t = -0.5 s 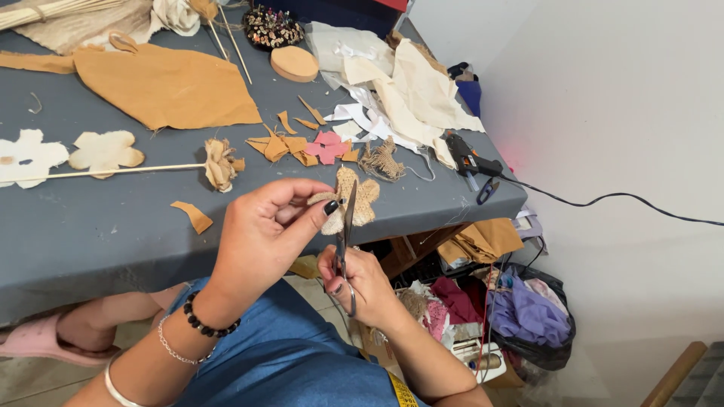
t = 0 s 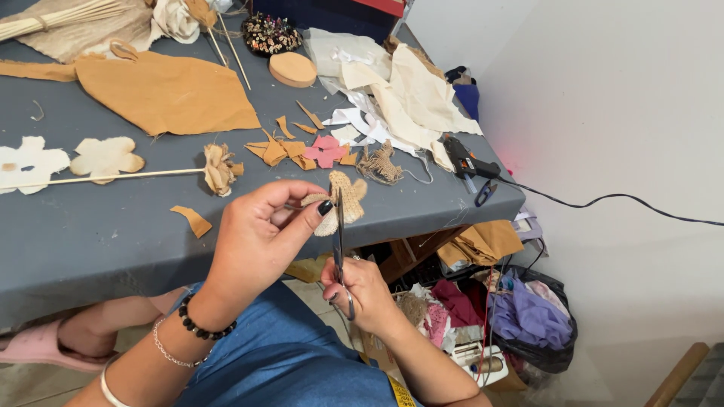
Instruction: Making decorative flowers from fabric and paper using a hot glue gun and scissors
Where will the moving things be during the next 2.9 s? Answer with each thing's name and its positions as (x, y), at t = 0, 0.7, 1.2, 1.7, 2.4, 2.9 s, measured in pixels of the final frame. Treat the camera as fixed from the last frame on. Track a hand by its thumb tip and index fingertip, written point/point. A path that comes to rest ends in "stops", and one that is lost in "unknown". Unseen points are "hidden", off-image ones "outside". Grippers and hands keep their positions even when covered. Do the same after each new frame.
burlap flower cutout: (339, 202) (308, 197) (370, 239) (435, 198) (464, 164) (529, 184)
metal scissors: (340, 251) (364, 267) (387, 143) (390, 137) stops
black hot glue gun: (464, 161) (464, 161) (464, 161) (470, 160) (621, 149) (555, 232)
left hand: (318, 213)/(322, 197) (292, 210)/(292, 193) (352, 239)/(368, 208) (415, 195)/(437, 185) (464, 161)/(470, 156) (498, 187)/(531, 173)
right hand: (332, 289)/(331, 291) (373, 301)/(383, 289) (415, 148)/(413, 138) (488, 175)/(470, 150) (583, 153)/(589, 146) (522, 248)/(532, 228)

